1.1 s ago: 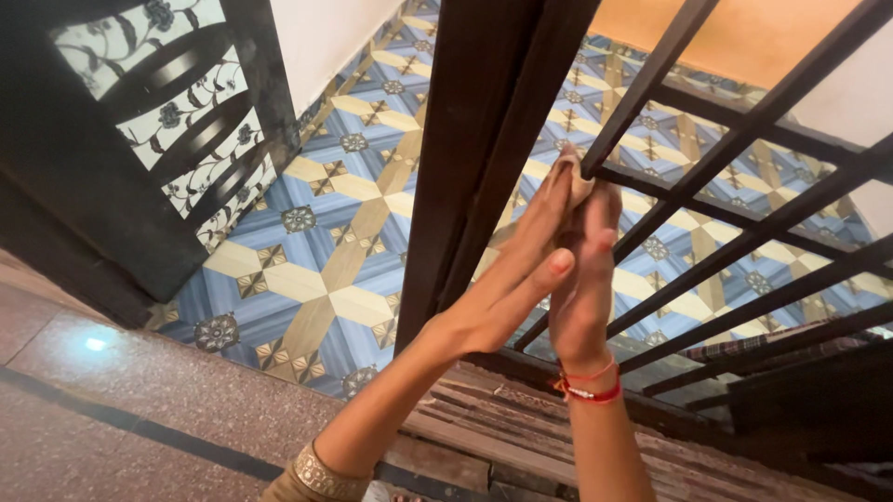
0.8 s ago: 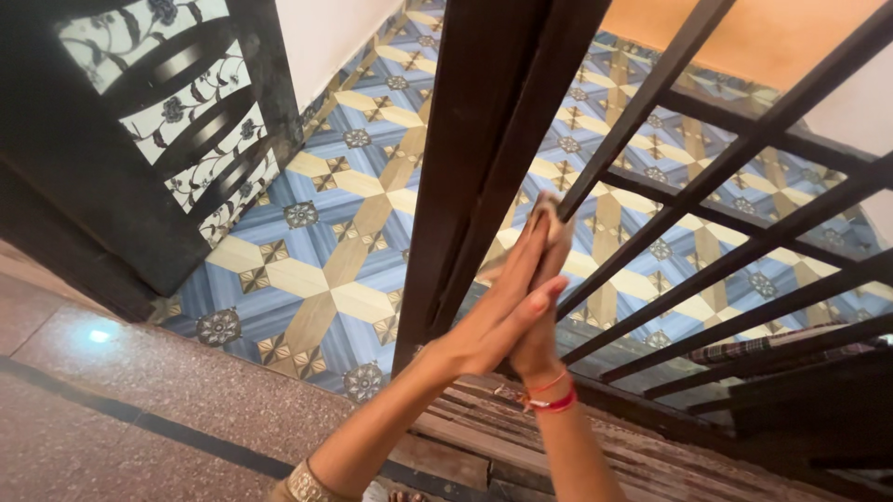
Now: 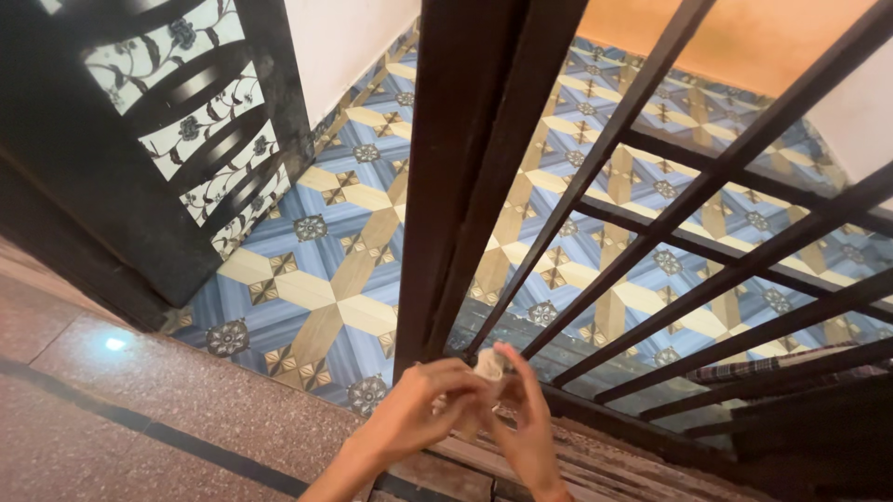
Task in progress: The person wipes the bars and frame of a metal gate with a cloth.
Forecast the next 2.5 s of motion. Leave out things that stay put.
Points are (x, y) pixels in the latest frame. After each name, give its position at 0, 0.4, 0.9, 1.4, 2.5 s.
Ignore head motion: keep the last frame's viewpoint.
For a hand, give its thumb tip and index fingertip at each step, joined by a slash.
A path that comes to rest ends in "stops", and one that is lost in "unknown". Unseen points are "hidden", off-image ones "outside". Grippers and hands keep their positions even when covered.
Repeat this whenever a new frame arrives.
beige cloth: (488, 368) (498, 452) (554, 366) (630, 244) (538, 367)
left hand: (470, 404)/(485, 389) (478, 425)/(513, 410) (507, 367)/(534, 339) (625, 341)/(612, 240) (504, 379)/(515, 359)
right hand: (473, 409)/(505, 345) (527, 435)/(527, 419) (603, 388)/(588, 354) (684, 334)/(621, 234) (562, 407)/(561, 389)

